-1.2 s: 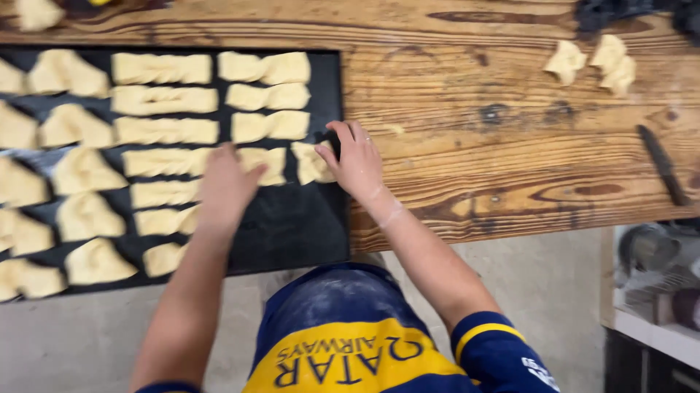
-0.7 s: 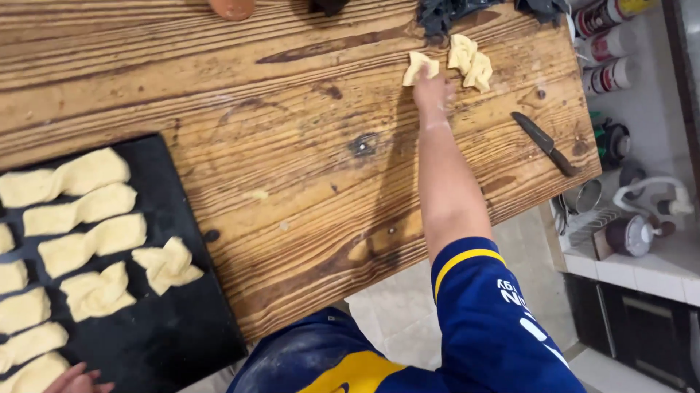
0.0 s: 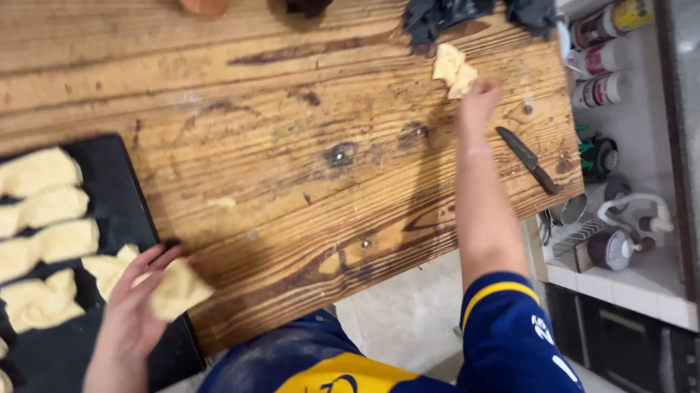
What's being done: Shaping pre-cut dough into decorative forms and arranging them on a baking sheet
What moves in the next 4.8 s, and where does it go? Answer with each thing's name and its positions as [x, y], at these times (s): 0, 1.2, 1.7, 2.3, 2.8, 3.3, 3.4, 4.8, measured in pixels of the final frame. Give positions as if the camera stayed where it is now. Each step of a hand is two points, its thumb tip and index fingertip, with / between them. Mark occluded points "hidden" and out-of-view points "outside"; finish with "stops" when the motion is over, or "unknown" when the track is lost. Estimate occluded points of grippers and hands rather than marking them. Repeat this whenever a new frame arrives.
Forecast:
pinwheel dough piece: [177, 289] [46, 354] [57, 337] stops
pinwheel dough piece: [464, 81] [123, 328] [130, 309] stops
pinwheel dough piece: [447, 62] [447, 62] [447, 62] [457, 52] [297, 146] outside outside outside
left hand: [159, 277]/[161, 254] [66, 347]/[29, 333] outside outside outside outside outside outside
right hand: [480, 81]/[492, 84] [105, 339]/[133, 306] [294, 227]/[315, 211] [470, 65]/[479, 50] [306, 151]/[325, 115] outside/[79, 377] outside/[66, 377] outside

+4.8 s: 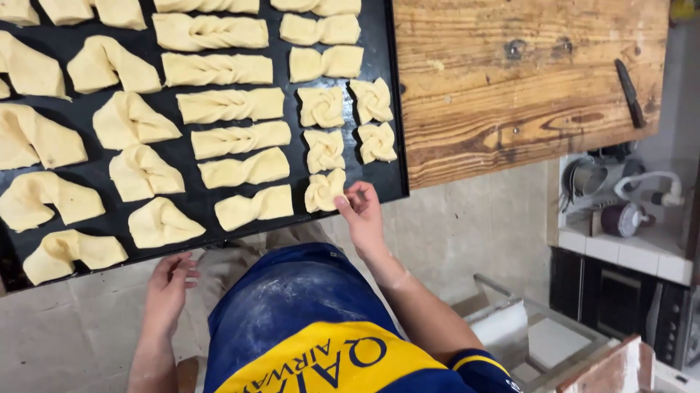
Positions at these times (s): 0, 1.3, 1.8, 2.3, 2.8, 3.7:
black baking sheet: [191, 109] [191, 109] [191, 109] [193, 102] [219, 136] [218, 139]
pinwheel dough piece: [325, 191] [313, 209] stops
left hand: [182, 265]/[190, 258] [111, 292]/[116, 284] [4, 306]/outside [1, 264]/outside [75, 303]/[34, 312] [34, 314]/[80, 293]
right hand: [336, 200]/[347, 194] [324, 155]/[335, 147] [395, 166]/[406, 151] [394, 176]/[408, 165] [412, 154]/[425, 145] [425, 157]/[430, 145]

